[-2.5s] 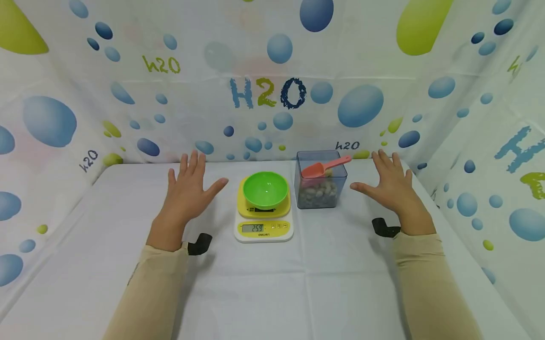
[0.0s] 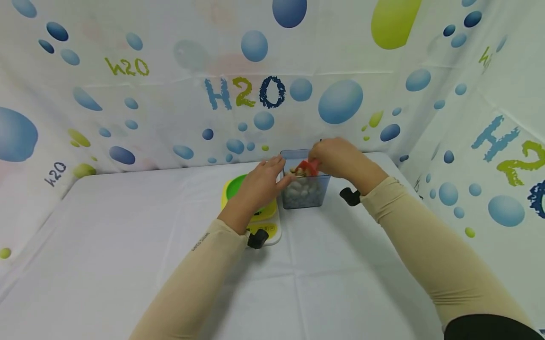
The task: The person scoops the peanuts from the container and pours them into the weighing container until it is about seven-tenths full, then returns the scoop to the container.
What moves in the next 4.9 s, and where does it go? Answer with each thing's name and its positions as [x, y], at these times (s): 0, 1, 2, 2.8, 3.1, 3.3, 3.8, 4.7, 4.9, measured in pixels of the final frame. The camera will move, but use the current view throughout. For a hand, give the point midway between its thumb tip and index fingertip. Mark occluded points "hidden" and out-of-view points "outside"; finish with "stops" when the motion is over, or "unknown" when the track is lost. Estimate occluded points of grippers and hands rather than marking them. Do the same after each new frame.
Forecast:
pink plastic scoop: [308, 168] [306, 167] [306, 165] [310, 159] [298, 159] [289, 163] [271, 176] [269, 186] [268, 186]
scoopful of peanuts: hidden hidden [297, 167] [301, 160] [290, 160] [279, 163] [263, 178] [261, 189] [260, 190]
left hand: [284, 170] [283, 169] [283, 168] [266, 167] [248, 172] [236, 178] [225, 191] unknown
right hand: [308, 166] [306, 166] [308, 163] [314, 158] [303, 158] [293, 162] [277, 177] [271, 187] [270, 187]

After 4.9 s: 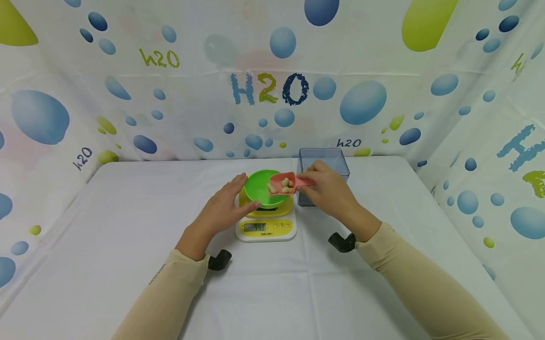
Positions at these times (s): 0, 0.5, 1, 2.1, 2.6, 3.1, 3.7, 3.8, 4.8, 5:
pink plastic scoop: [289, 182] [286, 183] [289, 180] [330, 153] [335, 162] [328, 170] [323, 167] [325, 166] stops
scoopful of peanuts: [281, 186] [268, 194] stops
right hand: [290, 184] [287, 184] [290, 182] [335, 156] [335, 162] [326, 171] [324, 166] [326, 164] stops

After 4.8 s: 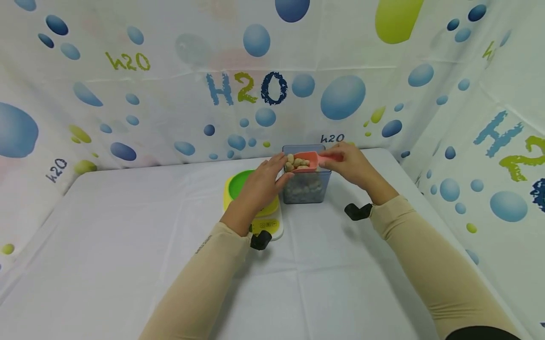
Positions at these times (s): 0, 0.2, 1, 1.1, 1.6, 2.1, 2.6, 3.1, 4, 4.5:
pink plastic scoop: [309, 161] [309, 161] [311, 161] [311, 161] [316, 159] [313, 155] [292, 161] [281, 171] [272, 181] [273, 178]
scoopful of peanuts: [296, 162] [296, 162] [298, 160] [299, 160] [302, 158] [299, 154] [277, 161] [268, 172] [264, 187] [254, 192]
left hand: [284, 166] [284, 166] [284, 167] [284, 166] [283, 166] [264, 166] [232, 180] [231, 190] unknown
right hand: [312, 159] [312, 159] [313, 158] [314, 158] [319, 157] [316, 153] [296, 160] [285, 170] [274, 182] [275, 174]

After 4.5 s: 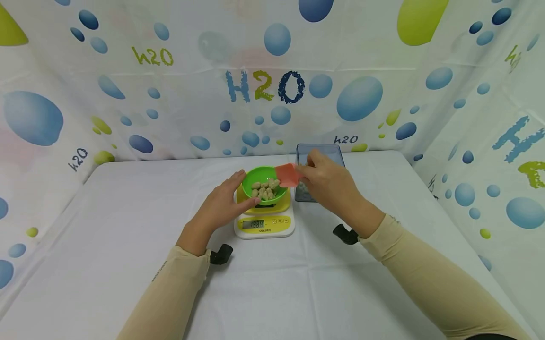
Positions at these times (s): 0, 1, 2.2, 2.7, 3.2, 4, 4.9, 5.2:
pink plastic scoop: [290, 175] [315, 153] [324, 160] [322, 162] [313, 164] [321, 158] [324, 159] [326, 160]
right hand: [291, 171] [318, 155] [325, 158] [323, 163] [313, 165] [323, 155] [327, 158] [328, 158]

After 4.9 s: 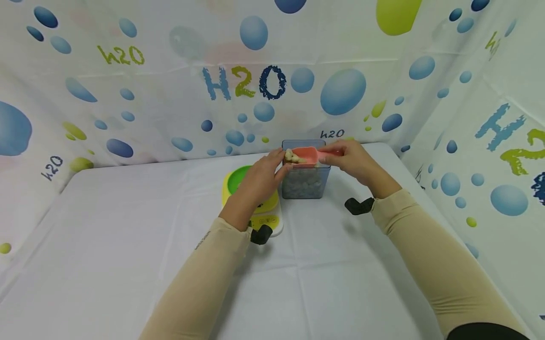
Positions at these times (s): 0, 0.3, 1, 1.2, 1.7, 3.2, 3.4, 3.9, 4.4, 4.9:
pink plastic scoop: [309, 156] [311, 157] [315, 156] [317, 155] [315, 151] [267, 174] [266, 173] [266, 174] [278, 158] [315, 142]
scoopful of peanuts: [294, 157] [294, 157] [298, 156] [302, 156] [301, 153] [257, 180] [257, 179] [252, 184] stops
right hand: [312, 154] [313, 155] [318, 153] [321, 153] [318, 149] [269, 175] [269, 174] [267, 173] [281, 157] [318, 143]

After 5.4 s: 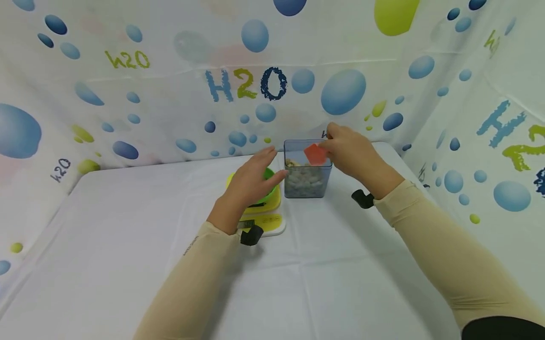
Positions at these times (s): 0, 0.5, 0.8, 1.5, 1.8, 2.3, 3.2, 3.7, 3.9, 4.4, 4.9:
pink plastic scoop: [317, 153] [307, 161] [304, 160] [306, 162] [309, 162] [306, 161] [307, 153] [316, 151] [315, 147] [291, 154] [276, 162]
scoopful of peanuts: hidden hidden hidden hidden hidden hidden [295, 156] [300, 153] [300, 150] [275, 158] [264, 169]
right hand: [318, 151] [306, 162] [305, 161] [307, 164] [309, 164] [306, 162] [309, 152] [319, 149] [319, 146] [294, 154] [278, 163]

